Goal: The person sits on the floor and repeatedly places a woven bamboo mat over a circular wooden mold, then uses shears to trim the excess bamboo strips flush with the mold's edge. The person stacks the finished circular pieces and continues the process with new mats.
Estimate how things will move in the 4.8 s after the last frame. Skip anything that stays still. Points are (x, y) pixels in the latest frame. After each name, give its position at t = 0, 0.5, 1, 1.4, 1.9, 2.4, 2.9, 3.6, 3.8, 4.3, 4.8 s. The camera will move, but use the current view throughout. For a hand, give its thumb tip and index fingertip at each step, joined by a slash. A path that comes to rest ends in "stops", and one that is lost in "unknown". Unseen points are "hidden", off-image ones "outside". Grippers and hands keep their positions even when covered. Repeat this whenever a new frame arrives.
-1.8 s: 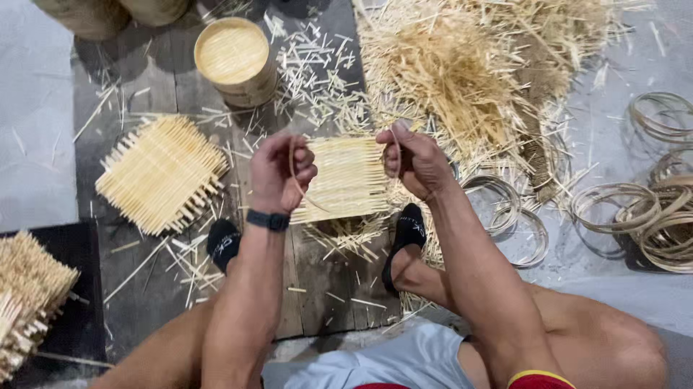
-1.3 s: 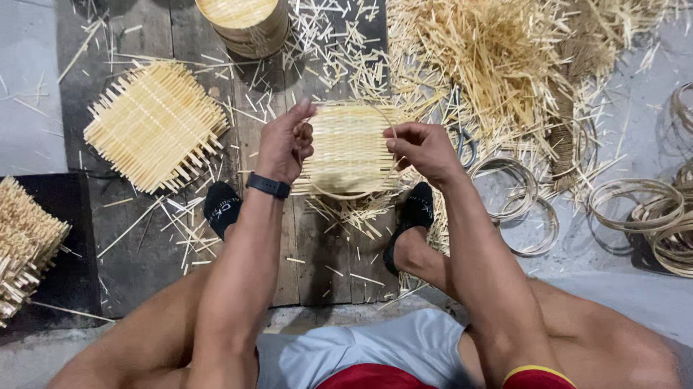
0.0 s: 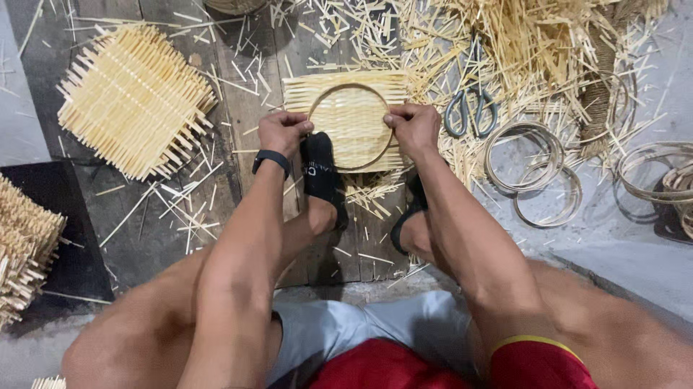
woven bamboo mat: (348, 122) (348, 122) (365, 114) (352, 134) (351, 124) (342, 120) (358, 124) (361, 122) (363, 122) (363, 130) (359, 131)
thin bamboo ring: (350, 126) (349, 127) (360, 125) (353, 135) (349, 124) hidden hidden hidden hidden (363, 133) (362, 134)
round wooden mold: hidden hidden hidden hidden hidden (340, 122) (363, 123) (363, 125) (365, 126) (365, 134) (363, 136)
large metal shears: (472, 97) (472, 97) (472, 97) (472, 97) (472, 97) (472, 97) (471, 129) (422, 122) (412, 118) (424, 121) (417, 121)
left hand: (309, 125)/(305, 119) (311, 116)/(307, 111) (344, 88)/(343, 84) (344, 90)/(337, 99) (350, 111)/(342, 96) (346, 150)/(323, 128) (380, 142)/(352, 90) (381, 141)/(360, 101) (378, 147)/(370, 102) (368, 156)/(364, 104) (359, 157)/(381, 114)
right hand: (388, 117)/(393, 109) (378, 123)/(388, 100) (340, 164)/(336, 122) (357, 78)/(365, 99) (470, 63)/(478, 76) (456, 127)/(470, 119) (447, 152)/(453, 156) (431, 133)/(443, 124) (428, 129)/(441, 118) (431, 128)/(446, 122) (430, 133)/(445, 123)

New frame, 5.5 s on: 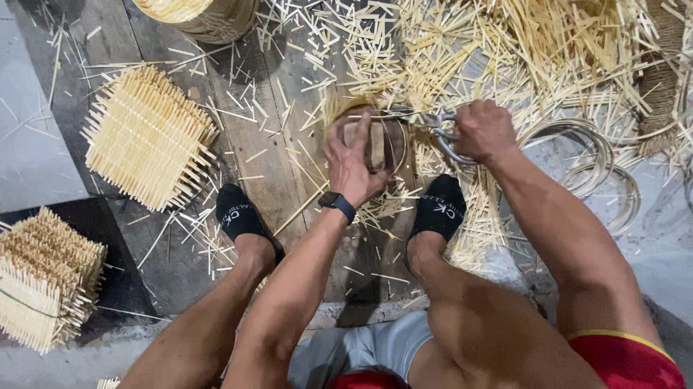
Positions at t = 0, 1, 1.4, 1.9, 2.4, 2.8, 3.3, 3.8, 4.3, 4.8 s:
thin bamboo ring: (367, 144) (365, 146) (364, 148) (364, 149) (366, 153) (374, 157) (380, 161) (375, 158) (376, 145) (368, 152)
round wooden mold: (368, 144) (366, 146) (365, 149) (366, 149) (367, 153) (374, 160) (381, 165) (377, 160) (376, 144) (377, 155)
large metal shears: (433, 122) (431, 119) (434, 119) (428, 123) (446, 107) (497, 72) stops
left hand: (385, 171)/(365, 115) (391, 170)/(382, 126) (376, 182)/(389, 147) (369, 189)/(391, 160) (381, 182)/(388, 156) (349, 120)/(344, 130) (368, 126)/(364, 121) (343, 165)/(340, 164) (362, 175)/(364, 181) (345, 174)/(345, 167)
right hand: (453, 134)/(468, 124) (444, 138)/(473, 118) (445, 133)/(467, 126) (452, 134)/(463, 122) (450, 121)/(468, 118) (425, 142)/(428, 124) (407, 143)/(414, 145) (410, 162)/(413, 165) (402, 168)/(404, 173) (403, 160)/(419, 136)

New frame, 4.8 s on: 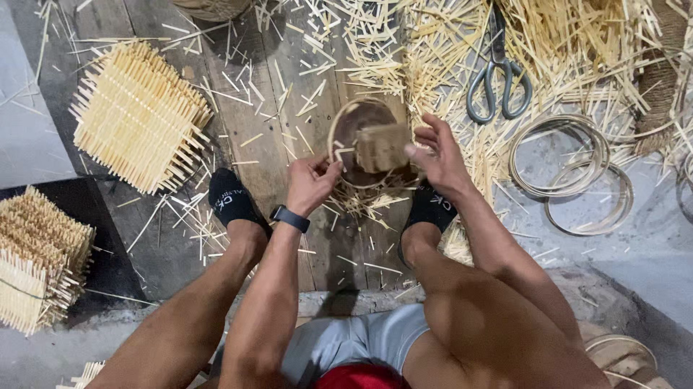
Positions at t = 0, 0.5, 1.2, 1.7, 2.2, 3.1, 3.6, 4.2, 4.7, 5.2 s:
woven bamboo mat: hidden (369, 136) (338, 102) outside outside outside stops
thin bamboo ring: (366, 143) (370, 138) (341, 103) outside outside outside hidden hidden hidden hidden
round wooden mold: (375, 146) (402, 151) (416, 164) (417, 166) (417, 164) (370, 132) (372, 131) hidden hidden hidden
woven bamboo mat: (141, 117) (141, 117) (141, 117) (141, 117) (141, 117) (141, 117) (134, 106) (369, 129) (361, 141) (352, 143)
left hand: (342, 163)/(342, 157) (339, 129)/(344, 132) (350, 149)/(360, 130) outside outside (275, 114)/(256, 98) (180, 132)/(170, 123) (385, 204)/(388, 185) (320, 144)/(313, 135) (349, 197)/(370, 157)
right hand: (401, 152)/(418, 128) (412, 150)/(411, 142) (426, 175)/(424, 153) (428, 178)/(427, 150) (426, 175)/(425, 150) (399, 128)/(404, 134) (423, 142)/(415, 151) (412, 128)/(407, 123) (392, 138)/(398, 126) (391, 144)/(399, 135)

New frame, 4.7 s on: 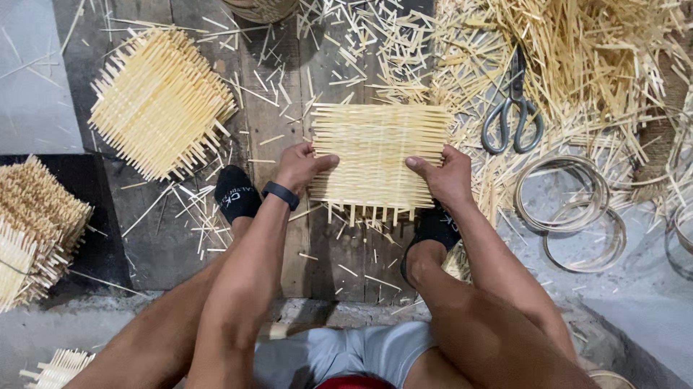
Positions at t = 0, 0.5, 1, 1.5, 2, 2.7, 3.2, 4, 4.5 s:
thin bamboo ring: hidden hidden (567, 209) (574, 212) (615, 273) (418, 321) (403, 208) (378, 152) (376, 155)
left hand: (336, 158)/(329, 148) (360, 212)/(385, 176) (359, 216)/(377, 182) (359, 211)/(377, 177) (479, 207)/(482, 170) (354, 133)/(387, 199) (331, 111)/(344, 138) (337, 144)/(332, 135) (336, 145)/(330, 140)
right hand: (409, 161)/(415, 150) (406, 166)/(415, 159) (524, 164)/(524, 161) (590, 178)/(587, 187) (664, 242)/(662, 217) (379, 212)/(403, 216) (512, 134)/(494, 174) (422, 144)/(427, 139) (420, 148)/(426, 144)

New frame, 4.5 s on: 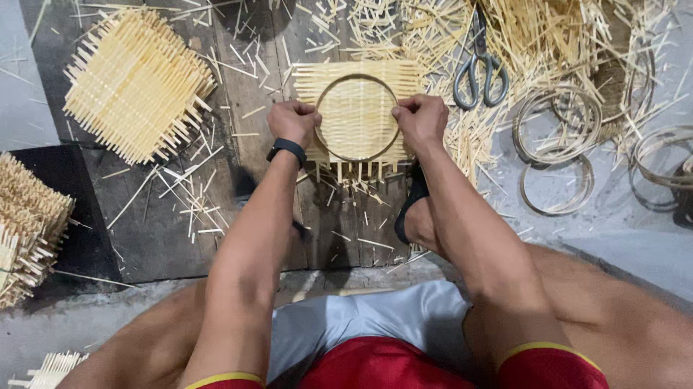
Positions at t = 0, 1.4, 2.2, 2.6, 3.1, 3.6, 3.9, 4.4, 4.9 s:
large metal shears: (480, 63) (480, 63) (480, 63) (480, 63) (480, 63) (475, 94) (477, 97) (454, 117) (435, 107)
woven bamboo mat: (357, 117) (373, 100) (360, 119) (360, 118) (362, 108) (369, 93) (368, 93) (363, 93) (370, 91)
left hand: (317, 116)/(310, 111) (358, 85)/(360, 79) (357, 87)/(353, 95) (367, 93)/(356, 84) (334, 145)/(336, 130) (377, 139)/(346, 82) (377, 135)/(347, 82) (378, 134)/(354, 90) (382, 132)/(351, 87)
right hand: (397, 109)/(402, 105) (349, 158)/(348, 112) (368, 83)/(378, 106) (468, 39)/(470, 72) (475, 104)/(486, 102) (461, 128)/(467, 123) (445, 130)/(447, 134) (434, 144)/(452, 148) (443, 129)/(460, 119)

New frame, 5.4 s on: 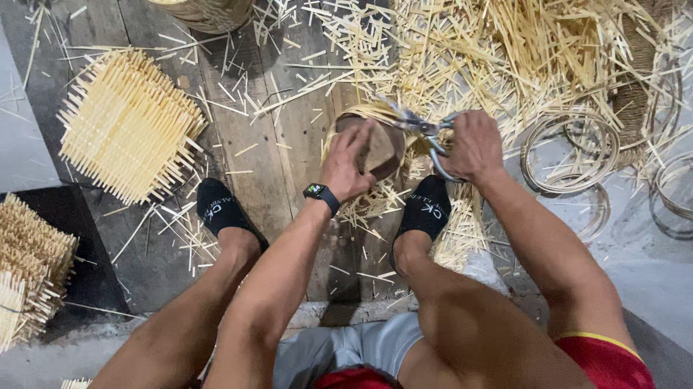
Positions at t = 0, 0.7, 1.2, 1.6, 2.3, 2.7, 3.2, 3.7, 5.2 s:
round wooden mold: (370, 147) (367, 151) (368, 152) (367, 152) (361, 151) (363, 152) (364, 151) (371, 176) (366, 173)
large metal shears: (427, 131) (424, 128) (420, 129) (421, 133) (421, 132) (420, 132) (473, 110) (493, 106) (493, 106)
left hand: (368, 177)/(368, 117) (377, 184)/(387, 144) (392, 172)/(369, 123) (376, 175)/(382, 128) (383, 170)/(357, 124) (380, 184)/(378, 134) (367, 160)/(360, 118) (363, 138)/(364, 130) (360, 150)/(365, 138)
right hand: (439, 149)/(463, 131) (437, 143)/(459, 125) (433, 149)/(456, 127) (431, 150)/(455, 126) (428, 152)/(454, 128) (430, 146)/(453, 128) (466, 128)/(483, 129) (396, 151)/(398, 143) (385, 154)/(383, 143)

